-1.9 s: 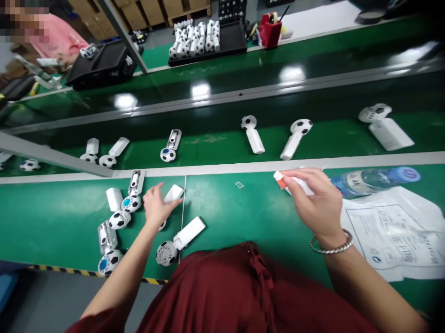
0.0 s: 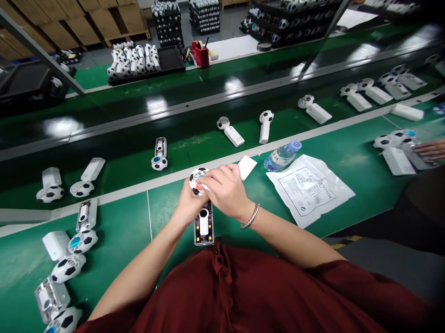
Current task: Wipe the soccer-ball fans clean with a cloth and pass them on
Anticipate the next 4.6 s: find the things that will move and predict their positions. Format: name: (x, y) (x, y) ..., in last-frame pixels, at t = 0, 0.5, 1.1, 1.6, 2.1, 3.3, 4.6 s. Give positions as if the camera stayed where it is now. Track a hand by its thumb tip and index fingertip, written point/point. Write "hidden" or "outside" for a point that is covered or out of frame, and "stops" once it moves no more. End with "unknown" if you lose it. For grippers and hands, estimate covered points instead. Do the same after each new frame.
small white and red wiping cloth: (202, 185) (233, 162) (246, 161) (220, 161) (194, 188) (235, 169) (197, 184)
soccer-ball handheld fan: (202, 205) (203, 183) (210, 130) stops
soccer-ball handheld fan: (161, 154) (161, 154) (180, 142) (179, 171) (190, 219) (266, 118) (266, 118)
soccer-ball handheld fan: (88, 178) (88, 178) (88, 178) (88, 178) (88, 178) (88, 178) (172, 216)
left hand: (213, 192)/(204, 180) (215, 173)/(207, 169) (194, 154)/(177, 140) (155, 151)/(167, 154) (177, 165)/(190, 177) (174, 150)/(176, 141) (183, 176)/(191, 177)
right hand: (202, 183)/(199, 182) (234, 159)/(229, 160) (243, 159)/(240, 159) (220, 158)/(216, 159) (193, 186)/(189, 183) (233, 170)/(229, 167) (194, 183)/(191, 182)

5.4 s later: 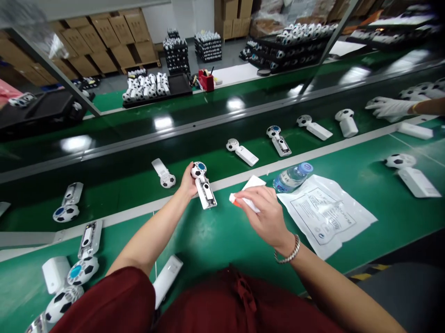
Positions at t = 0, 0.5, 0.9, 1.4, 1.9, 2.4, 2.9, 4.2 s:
small white and red wiping cloth: (239, 200) (245, 190) (239, 192) (228, 199) (216, 204) (226, 190) (254, 188) (225, 205)
soccer-ball handheld fan: (203, 185) (222, 159) stops
soccer-ball handheld fan: (163, 173) (172, 167) (182, 171) (201, 229) (210, 242) (206, 237) hidden (266, 152)
soccer-ball handheld fan: (69, 203) (69, 203) (69, 203) (69, 203) (69, 203) (69, 203) (69, 203) (210, 230)
left hand: (194, 161)/(201, 169) (183, 187)/(190, 179) (181, 174)/(173, 160) (182, 186)/(206, 188) (193, 194)/(210, 196) (192, 194)/(213, 197) unknown
right hand: (240, 200)/(236, 199) (245, 191)/(241, 190) (239, 191)/(235, 190) (230, 199)/(225, 194) (213, 204)/(210, 200) (226, 189)/(220, 187) (251, 186)/(247, 187) (231, 208)/(221, 206)

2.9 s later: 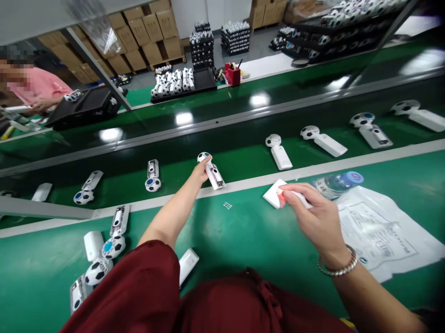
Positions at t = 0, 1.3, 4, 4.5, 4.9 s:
small white and red wiping cloth: (287, 195) (257, 212) (276, 218) (290, 211) (265, 207)
soccer-ball handheld fan: (153, 176) (235, 230) (290, 155) stops
soccer-ball handheld fan: (186, 266) hidden (201, 234) (232, 222) (239, 247)
right hand: (283, 193)/(278, 193) (264, 215)/(253, 212) (275, 216)/(269, 213) (289, 209)/(282, 207) (266, 208)/(257, 205)

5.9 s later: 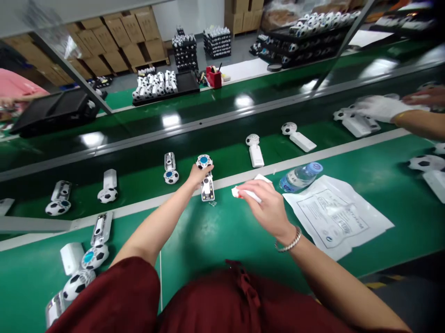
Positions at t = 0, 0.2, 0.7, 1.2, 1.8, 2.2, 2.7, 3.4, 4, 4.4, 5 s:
small white and red wiping cloth: (242, 192) (251, 190) (234, 187) (218, 208) (220, 197) (242, 188) (237, 184) (210, 218) (223, 194) (236, 192) (229, 193)
soccer-ball handheld fan: (207, 177) (204, 160) (259, 150) stops
soccer-ball handheld fan: (170, 168) (170, 168) (180, 171) (216, 248) (214, 238) (200, 171) (269, 149) stops
soccer-ball handheld fan: (108, 186) (108, 186) (108, 186) (108, 186) (108, 186) (108, 186) (157, 164) (200, 229) (198, 203) (184, 165) (225, 158)
soccer-ball handheld fan: (59, 198) (59, 198) (59, 198) (59, 198) (59, 198) (59, 198) (59, 198) (59, 198) (59, 198) (59, 198) (145, 178)
left hand: (214, 166)/(209, 167) (205, 161)/(193, 152) (185, 177)/(172, 167) (197, 189)/(209, 193) (198, 186)/(210, 191) (196, 151)/(200, 159) (167, 183)/(162, 174) (197, 194)/(208, 198) (190, 176)/(196, 186) (182, 153)/(181, 159) (158, 184)/(149, 175)
right hand: (243, 191)/(237, 191) (252, 191)/(247, 189) (235, 187)/(230, 186) (217, 205)/(212, 202) (221, 195)/(217, 194) (244, 188)/(239, 187) (238, 185)/(234, 185) (211, 212)/(206, 211) (222, 194)/(219, 192) (237, 192)/(233, 192) (228, 194)/(224, 193)

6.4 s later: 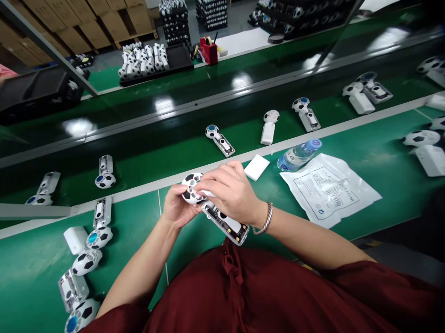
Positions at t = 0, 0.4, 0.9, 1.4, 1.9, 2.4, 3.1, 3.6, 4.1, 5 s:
small white and red wiping cloth: (202, 191) (224, 159) (239, 162) (223, 173) (219, 182) (207, 184) (236, 160) (252, 162) (236, 163) (219, 177)
soccer-ball handheld fan: (215, 209) (205, 184) (293, 94) stops
soccer-ball handheld fan: (101, 222) (101, 222) (101, 222) (98, 223) (167, 194) (201, 220) (204, 183) (271, 112) stops
soccer-ball handheld fan: (105, 172) (105, 172) (105, 172) (105, 172) (105, 172) (105, 172) (105, 172) (170, 145) (180, 159) (219, 214)
left hand: (187, 187)/(197, 185) (183, 166)/(196, 168) (185, 149)/(181, 146) (114, 233)/(94, 234) (139, 184)/(152, 173) (183, 174)/(203, 179) (196, 157)/(206, 166) (188, 153)/(169, 146) (172, 152)/(173, 149) (194, 172)/(218, 178)
right hand: (201, 186)/(197, 187) (223, 159)/(219, 158) (240, 163)/(235, 159) (224, 174)/(222, 172) (220, 182)/(216, 181) (204, 181)/(201, 180) (234, 159)/(231, 159) (250, 161)/(247, 161) (236, 160)/(232, 161) (216, 175)/(213, 173)

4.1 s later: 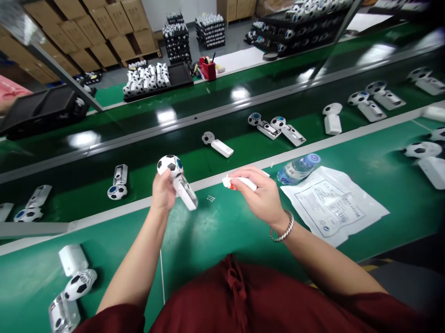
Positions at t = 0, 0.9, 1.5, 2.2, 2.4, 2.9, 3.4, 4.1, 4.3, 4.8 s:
small white and red wiping cloth: (234, 182) (217, 199) (249, 184) (243, 174) (238, 178) (215, 210) (213, 196) (258, 187) (247, 185) (223, 196)
soccer-ball handheld fan: (177, 180) (210, 242) (200, 177) (185, 170) stops
soccer-ball handheld fan: (119, 182) (119, 182) (119, 182) (156, 183) (165, 183) (206, 256) (206, 248) (181, 168) (175, 173) (175, 173)
left hand: (170, 169)/(172, 166) (192, 191)/(216, 198) (192, 159)/(204, 166) unknown
right hand: (233, 180)/(230, 180) (213, 198)/(211, 194) (249, 183)/(245, 181) (241, 172)/(240, 184) (236, 173)/(235, 185) (212, 207)/(209, 202) (208, 197)/(205, 195) (255, 184)/(254, 185) (246, 183)/(246, 183) (221, 194)/(221, 192)

